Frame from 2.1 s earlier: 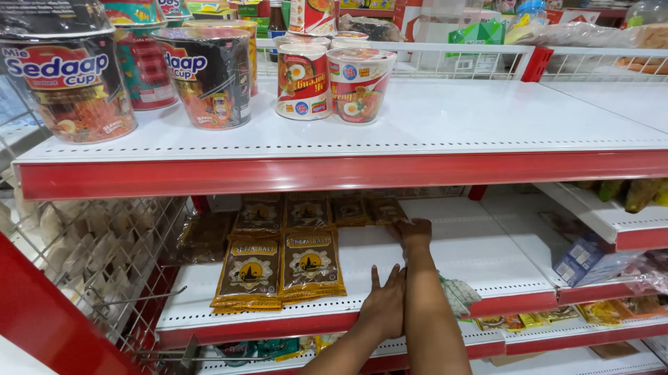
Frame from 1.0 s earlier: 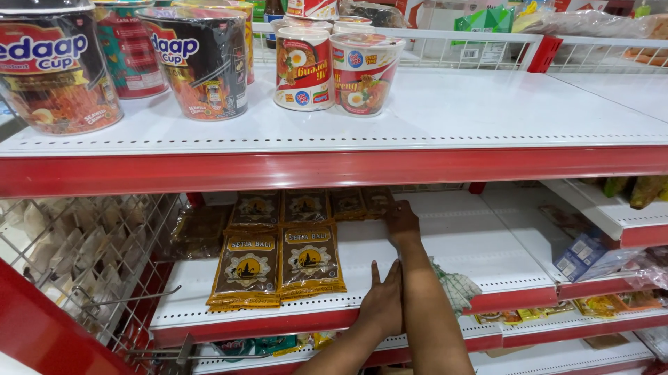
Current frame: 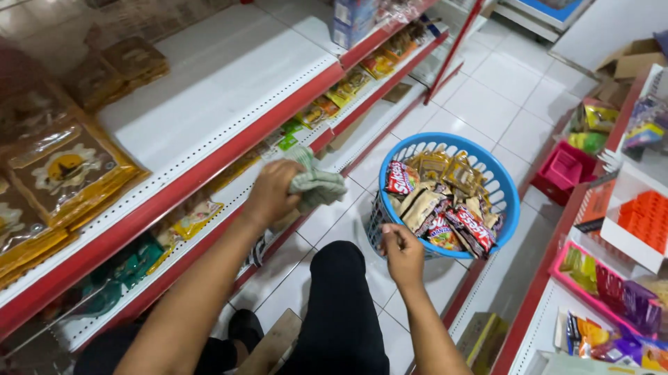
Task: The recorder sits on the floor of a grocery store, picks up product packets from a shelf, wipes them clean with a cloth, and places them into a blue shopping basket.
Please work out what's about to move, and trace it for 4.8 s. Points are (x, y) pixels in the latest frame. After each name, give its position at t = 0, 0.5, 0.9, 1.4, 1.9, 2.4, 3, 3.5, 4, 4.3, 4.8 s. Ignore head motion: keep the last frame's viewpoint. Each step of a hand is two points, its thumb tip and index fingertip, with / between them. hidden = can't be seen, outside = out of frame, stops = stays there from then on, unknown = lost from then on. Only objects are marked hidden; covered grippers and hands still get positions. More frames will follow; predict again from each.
green checked cloth: (313, 182) (404, 240) (413, 228) (404, 227) (365, 241) (257, 326) (229, 306) (263, 319) (286, 275) (238, 289) (220, 364)
small gold Warkop coffee packet: hidden hidden (457, 170) (452, 176) (331, 246) (221, 316) (237, 333) (238, 313) (211, 308) (231, 316) (211, 321)
left hand: (299, 193)/(301, 170) (394, 226)/(385, 221) (404, 215)/(397, 211) (394, 216)/(382, 205) (335, 269)/(335, 245) (216, 313)/(222, 297) (204, 302)/(248, 296) (215, 301)/(239, 298) (191, 306)/(207, 294) (214, 303)/(230, 283) (181, 308)/(211, 295)
right hand: (387, 228)/(380, 228) (466, 181)/(475, 168) (457, 181)/(466, 163) (461, 172)/(462, 174) (338, 270)/(336, 246) (253, 323)/(249, 311) (242, 312)/(226, 288) (268, 322)/(263, 310) (291, 261)/(290, 250) (236, 296)/(242, 269) (232, 370)/(215, 354)

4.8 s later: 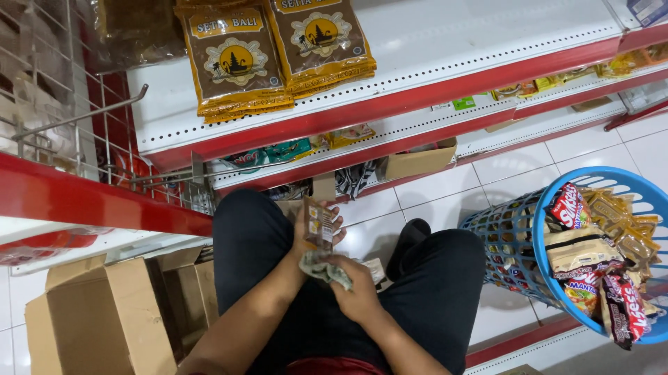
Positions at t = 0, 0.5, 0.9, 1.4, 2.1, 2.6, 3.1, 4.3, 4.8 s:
green checked cloth: (326, 268) (368, 257) (380, 253) (475, 126) (487, 90) (485, 85) (480, 88) (541, 273) (528, 259)
small gold Warkop coffee packet: (319, 224) (360, 212) (401, 200) (553, 24) outside outside outside stops
left hand: (304, 199)/(327, 202) (349, 226)/(333, 201) (369, 256)/(375, 245) (446, 114)/(463, 96) (428, 98)/(438, 37) (422, 85)/(431, 40) (415, 87)/(419, 46) (536, 261)/(533, 241) (531, 238)/(536, 238)
right hand: (334, 278)/(325, 257) (375, 261)/(369, 237) (414, 233)/(417, 214) (561, 74)/(605, 31) outside outside outside (545, 284)/(548, 278) outside

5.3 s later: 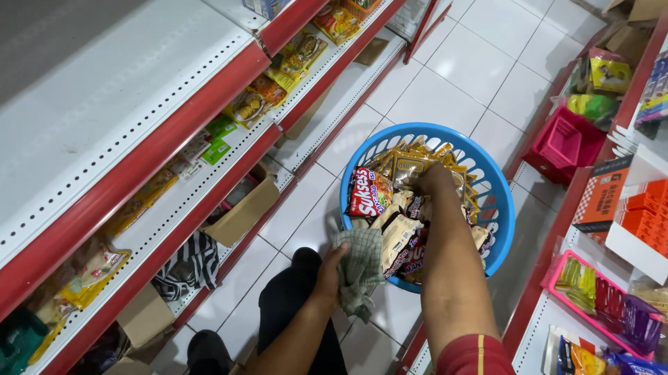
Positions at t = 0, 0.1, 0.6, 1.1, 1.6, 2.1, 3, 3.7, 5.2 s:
green checked cloth: (359, 268) (357, 268) (353, 274) outside outside outside outside (210, 356) outside
small gold Setia Bali coffee packet: (411, 173) (411, 170) (420, 148) outside outside outside outside outside outside
left hand: (345, 245)/(355, 239) (343, 245)/(353, 237) (341, 269)/(323, 235) outside/(162, 368) outside outside outside outside/(146, 362) outside
right hand: (405, 183)/(427, 178) (406, 184)/(426, 181) (422, 149)/(436, 144) outside/(179, 369) outside outside/(169, 372) outside (216, 351)/(210, 338) outside

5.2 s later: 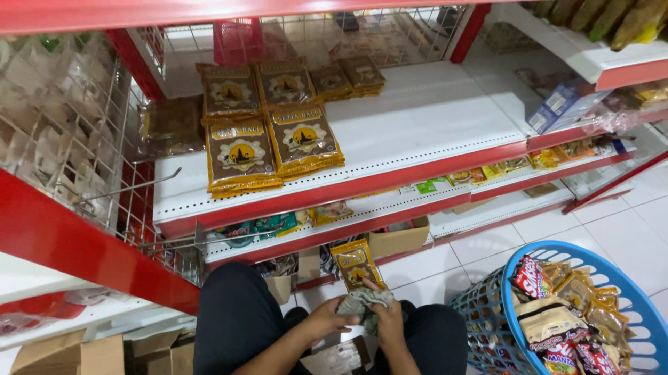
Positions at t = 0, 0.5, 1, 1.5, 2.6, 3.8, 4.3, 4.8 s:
green checked cloth: (363, 305) (393, 238) (396, 179) (413, 160) (414, 163) (490, 247) (516, 320) (521, 314)
small gold Setia Bali coffee packet: (356, 265) (484, 216) (401, 110) (339, 84) (323, 83) stops
left hand: (355, 312)/(354, 298) (377, 249)/(389, 222) (403, 206)/(399, 155) (381, 206)/(387, 168) (406, 196)/(410, 162) (459, 268)/(486, 247) (489, 317)/(504, 305) (504, 311)/(509, 301)
right hand: (371, 307)/(364, 281) (480, 250)/(487, 238) (408, 134)/(418, 122) (336, 71)/(332, 71) (328, 97)/(321, 100) (510, 325)/(508, 319) (624, 293)/(626, 298) (556, 295)/(567, 304)

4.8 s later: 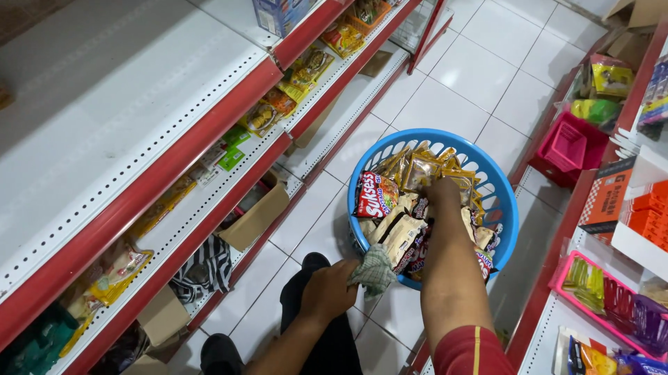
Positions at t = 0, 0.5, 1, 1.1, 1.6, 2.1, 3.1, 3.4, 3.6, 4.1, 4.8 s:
green checked cloth: (373, 271) (367, 272) (348, 264) (330, 256) outside (215, 369) (204, 372) outside outside outside (250, 315)
small gold Setia Bali coffee packet: hidden (455, 185) (422, 149) (404, 157) (182, 363) outside outside outside outside outside outside
left hand: (356, 280)/(358, 263) (347, 283)/(351, 265) (333, 282)/(326, 253) (314, 272)/(307, 244) (142, 371)/(178, 343) outside outside/(168, 372) outside/(158, 370) outside/(169, 371) outside/(176, 372) (165, 374)/(183, 358)
right hand: (418, 190)/(431, 190) (426, 182)/(432, 184) (432, 161)/(440, 158) (414, 173)/(419, 164) (203, 367)/(202, 351) (198, 365)/(206, 345) outside/(211, 351) (242, 325)/(229, 341) outside/(206, 353) (213, 354)/(220, 347) (249, 321)/(250, 310)

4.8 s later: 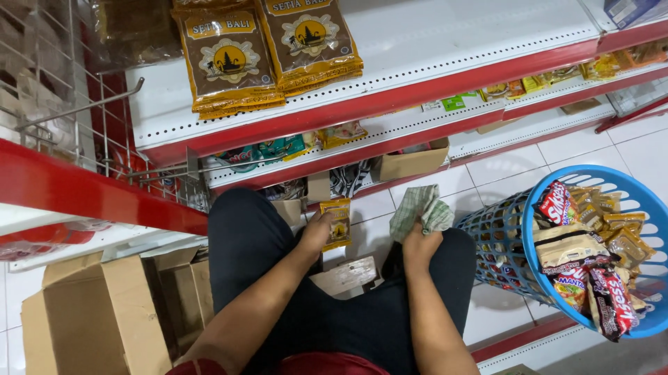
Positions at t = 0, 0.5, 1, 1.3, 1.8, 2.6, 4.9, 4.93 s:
green checked cloth: (420, 211) (348, 235) (392, 218) (337, 232) (346, 246) (442, 183) (428, 177) (426, 179)
small gold Setia Bali coffee packet: (335, 223) (340, 227) (340, 229) (327, 249) (335, 210) (415, 124) outside outside
left hand: (330, 212)/(337, 212) (330, 208)/(346, 215) (328, 203)/(338, 204) (311, 204)/(340, 213) (315, 194)/(319, 193) (391, 138)/(371, 107) outside outside
right hand: (419, 215)/(420, 209) (354, 249)/(348, 227) (388, 216)/(389, 208) (328, 245)/(329, 219) (344, 244)/(343, 230) (443, 181)/(444, 180) (433, 186)/(429, 190) (433, 183)/(429, 188)

